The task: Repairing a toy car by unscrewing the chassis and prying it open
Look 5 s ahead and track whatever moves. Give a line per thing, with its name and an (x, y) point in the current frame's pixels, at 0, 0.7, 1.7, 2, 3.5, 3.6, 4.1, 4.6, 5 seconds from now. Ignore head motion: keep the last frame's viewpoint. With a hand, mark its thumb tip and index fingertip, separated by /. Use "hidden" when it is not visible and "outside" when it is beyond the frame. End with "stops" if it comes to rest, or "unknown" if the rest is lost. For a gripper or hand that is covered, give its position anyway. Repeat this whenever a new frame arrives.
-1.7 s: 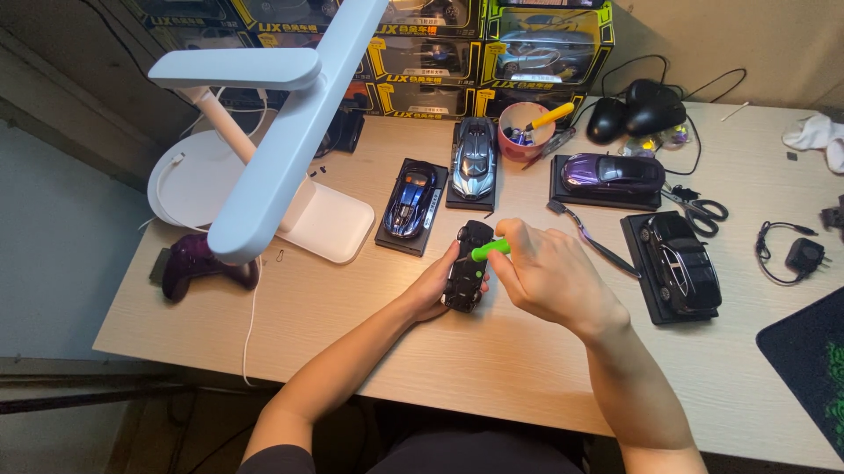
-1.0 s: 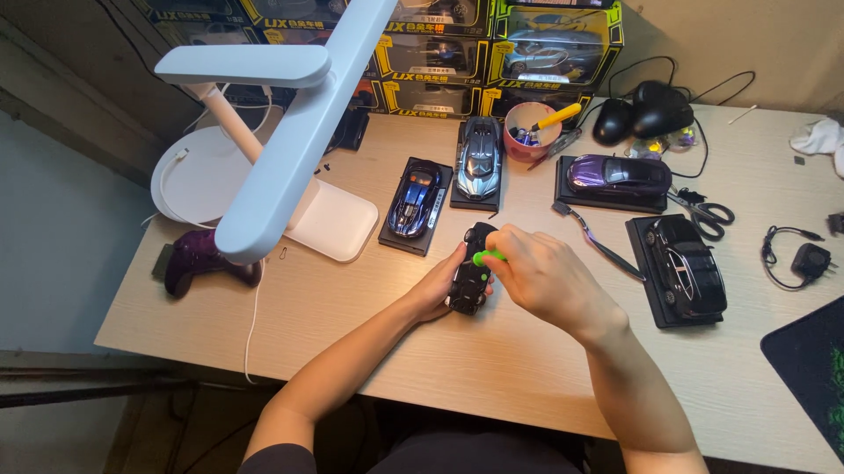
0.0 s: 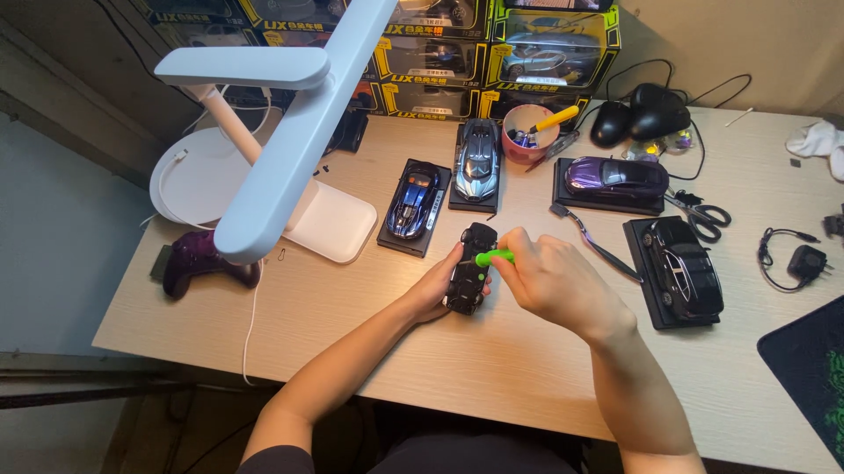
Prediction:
green-handled screwdriver: (492, 257) (495, 253) (490, 257) (497, 255) (518, 256) stops
right hand: (494, 262)/(508, 253) (491, 259)/(508, 240) (487, 257)/(513, 253) (495, 256)/(520, 249) (528, 257)/(526, 248) (526, 256)/(523, 248) (524, 257)/(527, 252) (528, 253)/(543, 246) (526, 258)/(532, 249)

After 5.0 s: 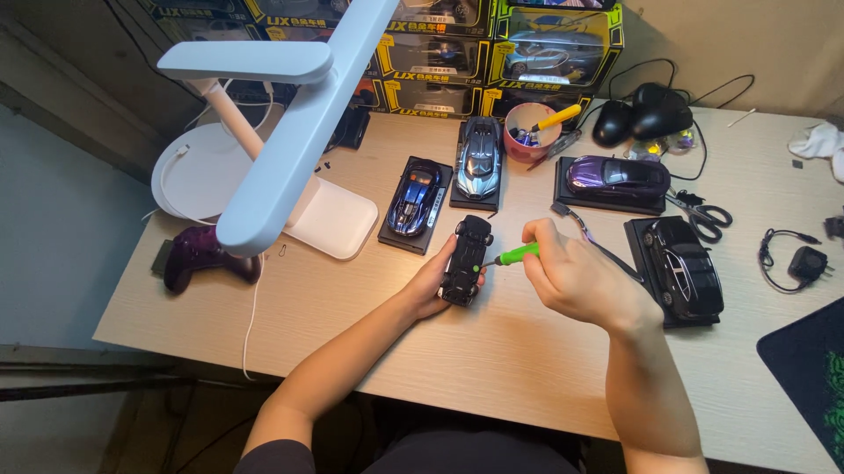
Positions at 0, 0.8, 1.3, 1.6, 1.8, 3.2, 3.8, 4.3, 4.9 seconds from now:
right hand: (527, 257)/(534, 248) (519, 244)/(548, 243) (518, 245)/(549, 242) (525, 256)/(540, 246) (523, 243)/(553, 245) (536, 254)/(557, 260) (535, 263)/(550, 252) stops

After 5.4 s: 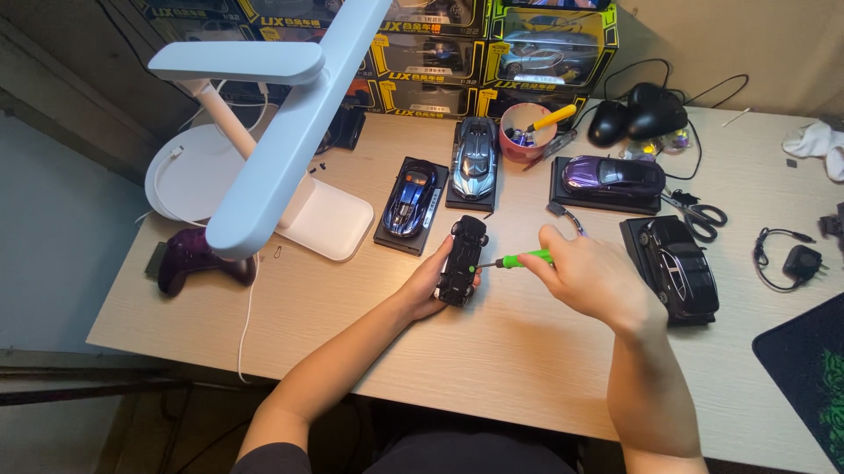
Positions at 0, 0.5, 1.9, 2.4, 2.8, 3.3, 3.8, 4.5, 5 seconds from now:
green-handled screwdriver: (517, 259) (516, 259) (513, 255) (512, 257) (514, 255) (516, 259) (513, 260) (524, 222) (515, 234)
left hand: (452, 235)/(479, 257) (452, 235)/(479, 257) (451, 232)/(481, 256) (453, 235)/(479, 255) (450, 234)/(477, 255) (450, 233)/(477, 256) (450, 233)/(477, 257) (448, 233)/(479, 258) (461, 252)/(471, 241)
right hand: (524, 256)/(552, 258) (515, 253)/(552, 260) (527, 256)/(534, 247) (525, 261)/(536, 247) (514, 245)/(553, 248) (534, 267)/(541, 256) (512, 244)/(551, 267) (539, 227)/(543, 213) (531, 244)/(532, 236)

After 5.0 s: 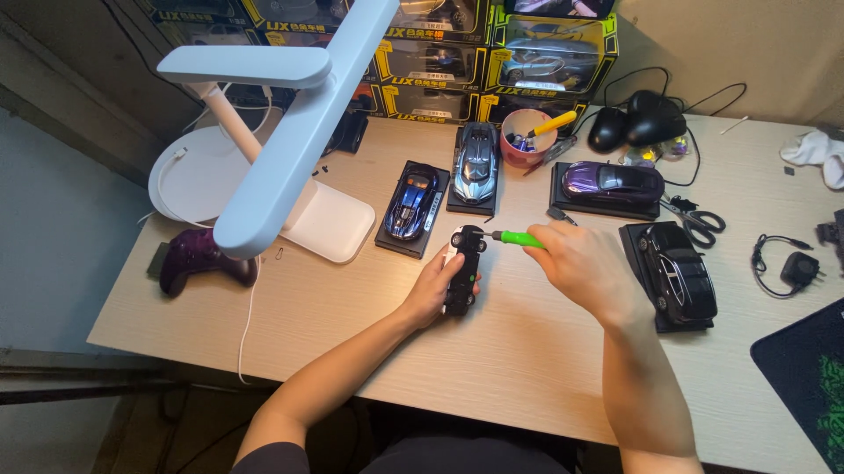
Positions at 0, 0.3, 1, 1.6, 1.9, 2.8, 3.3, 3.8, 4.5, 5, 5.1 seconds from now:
right hand: (532, 248)/(532, 240) (518, 236)/(538, 253) (516, 253)/(521, 241) (514, 250)/(513, 241) (513, 249)/(512, 244) (511, 224)/(533, 234) (506, 232)/(519, 216) (506, 238)/(522, 216) (512, 226)/(536, 227) (518, 246)/(523, 215) (517, 241)/(524, 225)

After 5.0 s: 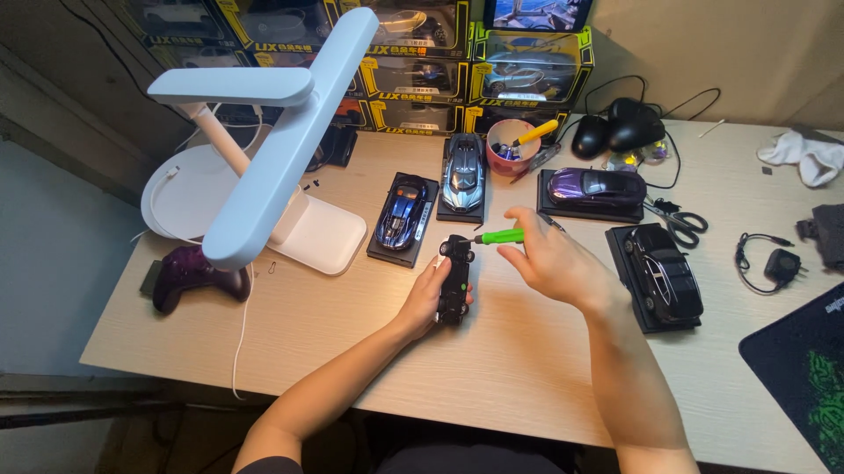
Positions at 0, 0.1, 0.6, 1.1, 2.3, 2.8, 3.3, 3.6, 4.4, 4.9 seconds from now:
white toy car with black chassis: (452, 280) (451, 280) (452, 279) (435, 262) (422, 255) (420, 255) (414, 249) (410, 250) (403, 244) (402, 243)
green-handled screwdriver: (500, 237) (496, 236) (495, 237) (524, 223) (468, 287) (464, 290) (459, 290) (453, 291) (454, 286) (448, 285)
left hand: (449, 260)/(461, 259) (446, 259)/(459, 259) (446, 258)/(458, 259) (422, 240)/(439, 243) (409, 243)/(421, 238) (405, 240)/(419, 240) (403, 234)/(415, 231) (399, 235)/(413, 234) (386, 230)/(404, 227) (385, 227)/(403, 224)
right hand: (505, 251)/(509, 222) (504, 247)/(511, 232) (510, 246)/(513, 232) (539, 233)/(549, 233) (473, 274)/(505, 291) (465, 292)/(474, 290) (460, 296)/(468, 294) (459, 302)/(471, 300) (460, 307)/(453, 276) (456, 298)/(454, 283)

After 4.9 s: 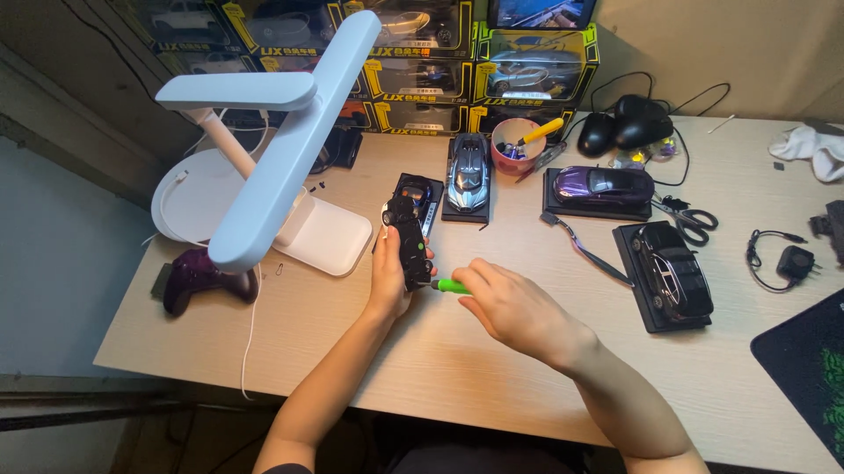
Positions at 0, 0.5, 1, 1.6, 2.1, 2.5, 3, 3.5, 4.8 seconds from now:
white toy car with black chassis: (407, 244) (408, 244) (403, 241) (403, 241) (414, 246) (430, 253) (455, 266) (380, 153) (392, 162)
green-handled screwdriver: (454, 286) (451, 289) (457, 286) (459, 289) (481, 300) (564, 282) (594, 289) (602, 288) (547, 318)
left hand: (390, 228)/(408, 225) (393, 228)/(411, 226) (386, 228)/(403, 224) (389, 233)/(403, 221) (398, 234)/(416, 223) (425, 245)/(435, 232) (464, 288)/(453, 244) (392, 170)/(371, 143) (384, 173)/(386, 155)
right hand: (461, 299)/(459, 283) (462, 298)/(461, 290) (462, 302)/(455, 270) (465, 294)/(478, 297) (498, 302)/(485, 294) (572, 290)/(582, 290) (609, 297)/(607, 292) (618, 297)/(616, 294) (563, 324)/(565, 324)

